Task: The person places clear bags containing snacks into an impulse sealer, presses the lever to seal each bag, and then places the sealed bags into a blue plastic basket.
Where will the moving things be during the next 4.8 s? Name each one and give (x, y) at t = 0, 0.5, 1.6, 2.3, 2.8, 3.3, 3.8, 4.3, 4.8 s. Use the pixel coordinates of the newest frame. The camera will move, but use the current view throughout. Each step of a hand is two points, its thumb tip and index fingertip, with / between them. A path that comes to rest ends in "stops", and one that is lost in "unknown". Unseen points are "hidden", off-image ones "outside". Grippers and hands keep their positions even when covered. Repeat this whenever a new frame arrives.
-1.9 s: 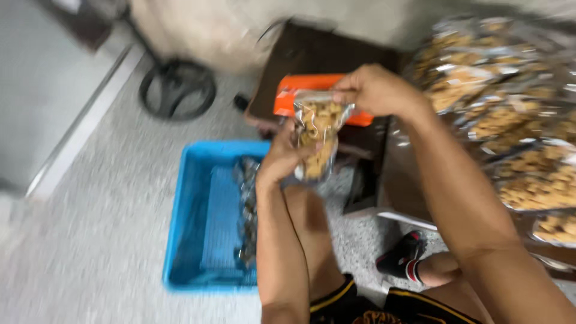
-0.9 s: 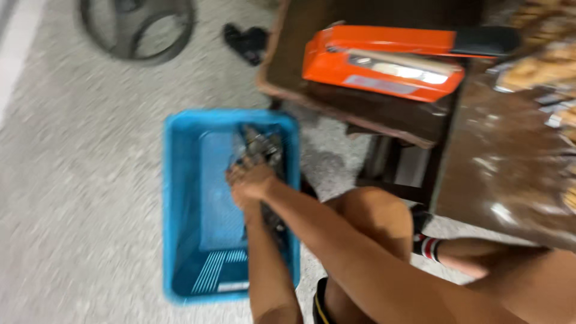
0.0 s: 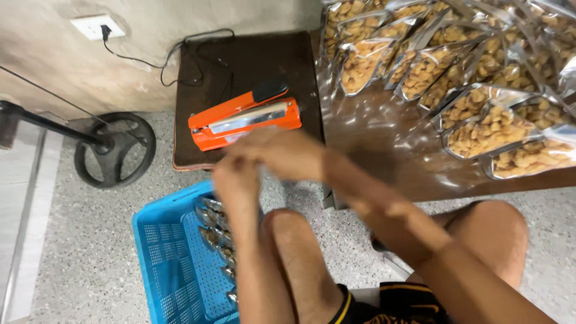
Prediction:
clear snack bag: (363, 65) (351, 78) (266, 150) (260, 154) (260, 153) (262, 154) (274, 157) (181, 209) (216, 232)
left hand: (247, 153)/(244, 151) (331, 105)/(326, 105) (253, 137)/(266, 139) (250, 138)/(264, 139) (250, 138)/(265, 140) (253, 142)/(262, 141) (261, 175)/(258, 146) (165, 224)/(115, 208) (211, 240)/(194, 238)
right hand: (268, 160)/(234, 149) (361, 58)/(357, 47) (298, 102)/(280, 78) (309, 114)/(282, 88) (311, 114)/(283, 87) (304, 109)/(277, 82) (272, 116)/(264, 97) (165, 212)/(161, 213) (199, 247)/(192, 245)

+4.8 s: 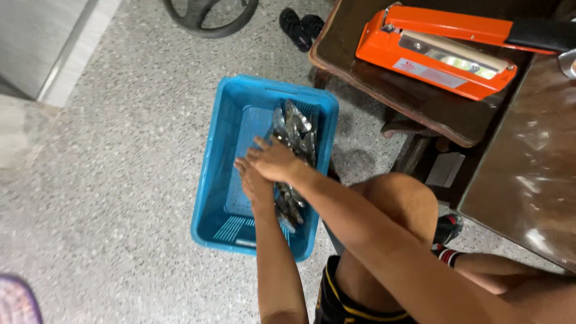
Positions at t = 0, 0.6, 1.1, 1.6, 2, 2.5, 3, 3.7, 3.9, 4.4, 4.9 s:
orange impulse sealer: (443, 50) (443, 50) (443, 50) (443, 50) (443, 50) (443, 50) (436, 59) (427, 60) (424, 62) (426, 62) (435, 57)
clear snack bag: outside outside outside outside outside (450, 132) (407, 104) (407, 101) (406, 103) (407, 104) (411, 103)
left hand: (264, 164)/(249, 152) (263, 156)/(251, 156) (417, 123)/(406, 115) outside outside (510, 135)/(497, 136) (431, 88)/(437, 93) (437, 80)/(441, 85) (435, 83)/(438, 87) (435, 84)/(436, 90) (434, 91)/(440, 96)
right hand: (257, 167)/(248, 159) (256, 179)/(239, 177) (437, 162)/(434, 118) outside outside outside (543, 89)/(555, 31) (524, 109)/(529, 47) (523, 110)/(526, 49) (528, 113)/(525, 50) (551, 103)/(552, 32)

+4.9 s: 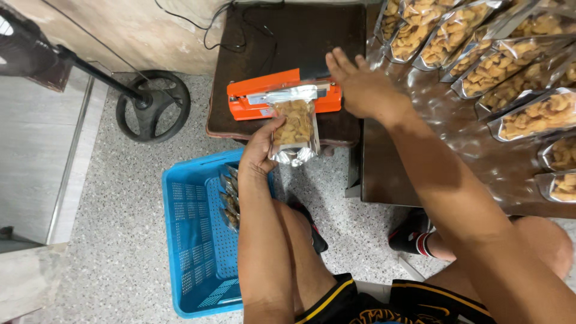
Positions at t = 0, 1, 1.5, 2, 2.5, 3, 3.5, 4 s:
orange impulse sealer: (279, 95) (281, 83) stops
clear snack bag: (293, 125) (169, 193) (216, 219) (238, 213) hidden hidden hidden hidden
clear snack bag: (537, 117) (537, 117) (537, 117) (537, 117) (537, 117) (537, 117) (525, 108) (425, 128)
left hand: (281, 118)/(294, 117) (197, 182)/(159, 154) (217, 219)/(196, 221) (251, 218)/(243, 211) (216, 207)/(206, 201) (404, 128)/(400, 116) (539, 96)/(517, 89) (416, 144)/(413, 127)
right hand: (358, 95)/(331, 55) (204, 161)/(195, 158) (209, 223)/(207, 221) (238, 227)/(235, 224) (213, 216)/(218, 214) (436, 134)/(431, 118) (558, 96)/(553, 91) (472, 82)/(457, 70)

